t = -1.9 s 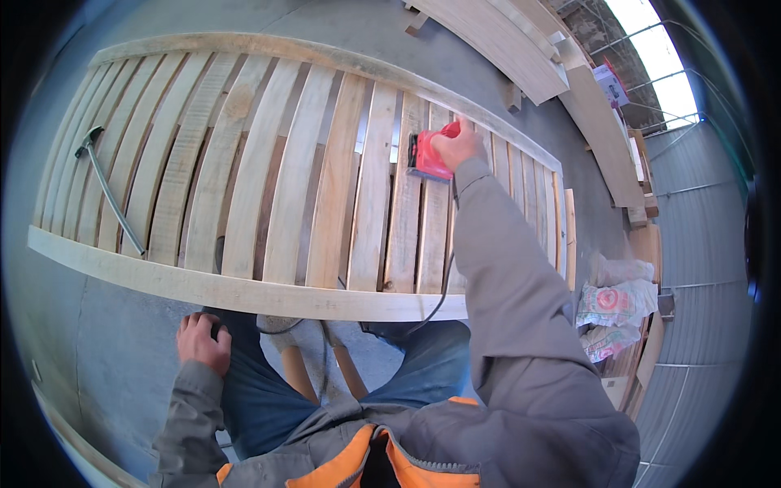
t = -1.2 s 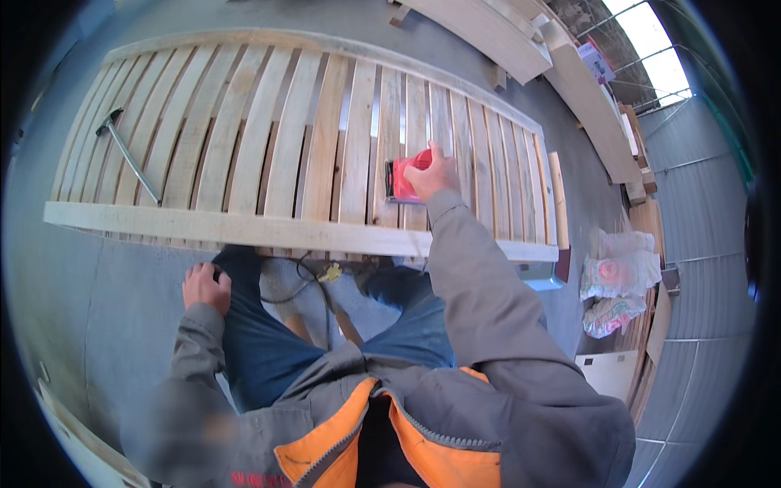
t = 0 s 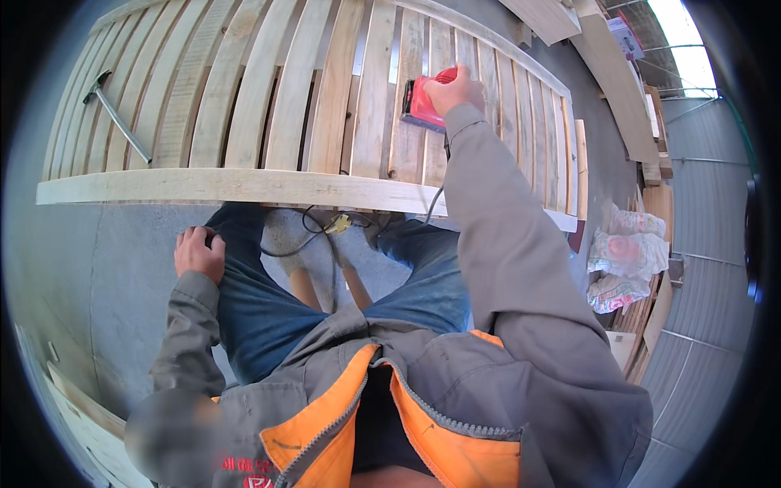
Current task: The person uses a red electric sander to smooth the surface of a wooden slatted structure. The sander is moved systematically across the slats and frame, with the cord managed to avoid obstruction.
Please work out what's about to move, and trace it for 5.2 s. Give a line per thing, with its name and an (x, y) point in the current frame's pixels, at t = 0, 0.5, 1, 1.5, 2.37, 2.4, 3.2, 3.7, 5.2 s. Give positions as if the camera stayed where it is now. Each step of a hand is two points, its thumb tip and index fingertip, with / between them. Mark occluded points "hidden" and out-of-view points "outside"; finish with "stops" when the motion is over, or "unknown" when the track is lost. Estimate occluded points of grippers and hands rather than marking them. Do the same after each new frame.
red electric sander: (427, 100) (418, 119) (411, 138) (422, 111) (424, 98) (425, 94) (428, 88) (423, 141) (430, 149)
right hand: (427, 80)/(459, 65) (420, 105)/(449, 82) (414, 126)/(443, 100) (425, 93)/(455, 74) (428, 76)/(459, 59) (428, 74)/(459, 56) (430, 73)/(461, 54) (426, 128)/(455, 105) (435, 135)/(462, 110)

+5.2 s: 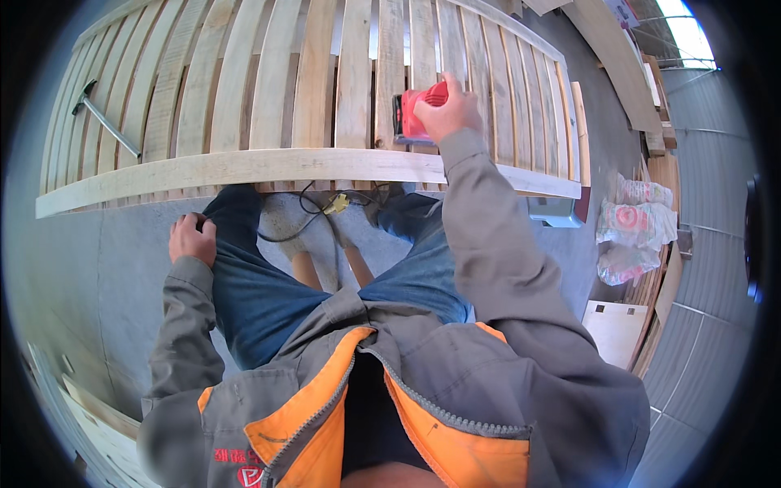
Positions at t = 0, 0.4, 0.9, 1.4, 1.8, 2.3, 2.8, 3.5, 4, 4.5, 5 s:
red electric sander: (417, 116) (418, 109) (414, 122) (425, 109) (422, 105) (405, 122) (411, 108) (412, 108) (407, 105) (396, 118) (397, 109)
right hand: (421, 101)/(446, 74) (421, 96)/(446, 70) (420, 106)/(446, 80) (427, 98)/(453, 72) (423, 94)/(448, 70) (409, 104)/(434, 77) (407, 91)/(436, 69) (410, 91)/(439, 67) (406, 89)/(436, 66) (397, 95)/(427, 73) (397, 92)/(426, 70)

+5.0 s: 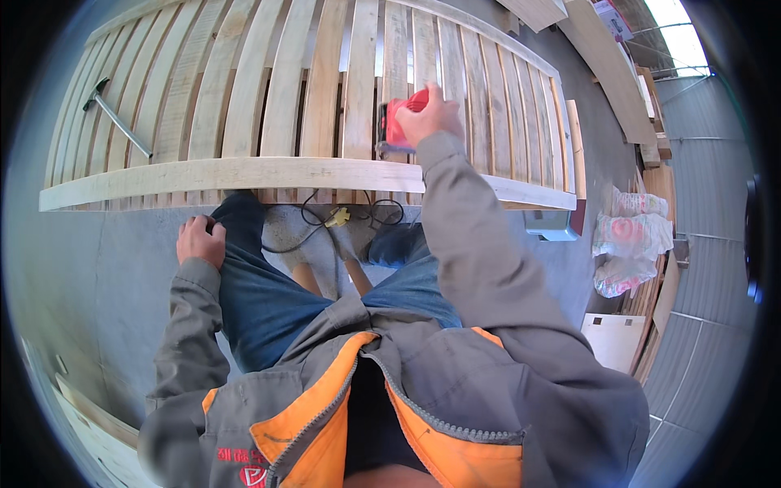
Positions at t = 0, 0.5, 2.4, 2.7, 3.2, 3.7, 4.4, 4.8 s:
red electric sander: (402, 123) (400, 122) (409, 122) (396, 131) (411, 115) (399, 132) (402, 130) (386, 133)
right hand: (402, 107)/(429, 87) (402, 107)/(430, 85) (411, 110)/(438, 87) (396, 117)/(423, 91) (410, 100)/(435, 82) (399, 112)/(424, 93) (406, 119)/(431, 95) (393, 126)/(416, 97)

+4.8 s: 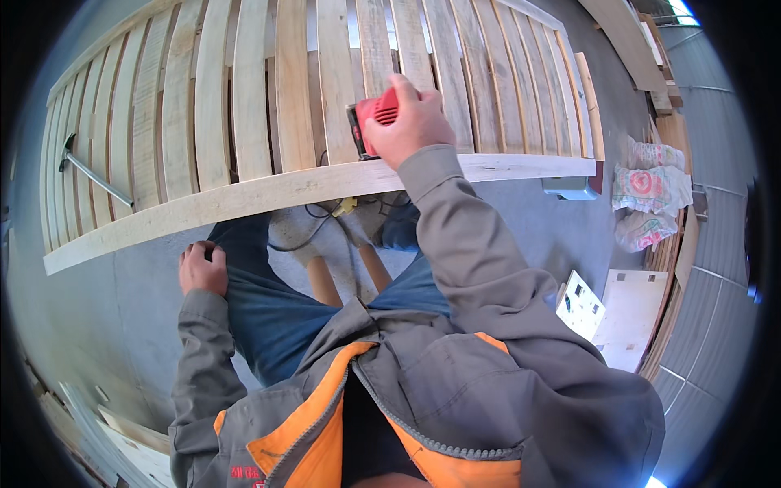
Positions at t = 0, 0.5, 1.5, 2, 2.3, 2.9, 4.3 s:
red electric sander: (373, 126) (437, 122) (390, 125) (391, 124) (412, 124) (385, 124) (383, 104)
right hand: (379, 117)/(401, 77) (436, 113)/(463, 81) (397, 116)/(417, 77) (397, 117)/(418, 77) (413, 117)/(436, 80) (389, 118)/(411, 78) (384, 86)/(406, 49)

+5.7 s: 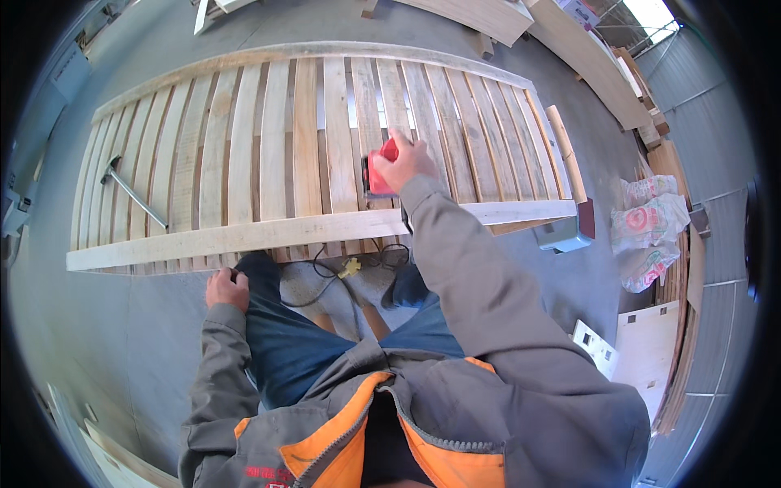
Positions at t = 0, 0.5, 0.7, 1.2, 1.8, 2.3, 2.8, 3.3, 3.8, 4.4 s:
red electric sander: (382, 172) (376, 137) (375, 115) (368, 79) (360, 65) (352, 92) (358, 153) (359, 85) (361, 65) (346, 136)
left hand: (240, 274)/(235, 276) (239, 273)/(235, 276) (240, 272)/(235, 274) (239, 275)/(232, 269) (240, 275)/(233, 269) (239, 272)/(233, 267) (237, 273)/(235, 275) (237, 276)/(231, 270) (237, 277)/(231, 272) (256, 276)/(251, 269)
right hand: (376, 157)/(394, 129) (373, 120)/(389, 97) (372, 99)/(387, 78) (363, 61)/(377, 44) (351, 45)/(365, 28) (349, 75)/(364, 57) (360, 144)/(370, 113) (353, 67)/(368, 50) (354, 46)/(369, 31) (341, 126)/(353, 100)

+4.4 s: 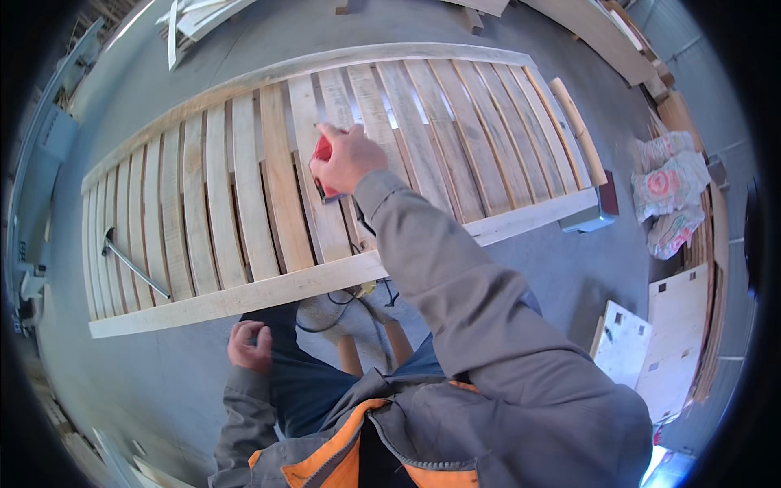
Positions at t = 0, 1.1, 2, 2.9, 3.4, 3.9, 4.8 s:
red electric sander: (326, 171) (346, 170) (313, 92) (308, 85) (298, 81) (295, 83) (307, 81)
left hand: (264, 329)/(258, 322) (344, 155)/(334, 134) (315, 70)/(306, 57) (311, 61)/(306, 53) (306, 56)/(301, 50) (302, 58)/(295, 52) (313, 57)/(306, 52)
right hand: (317, 163)/(326, 127) (460, 261)/(470, 244) (469, 266)/(477, 267) (469, 268)/(478, 271) stops

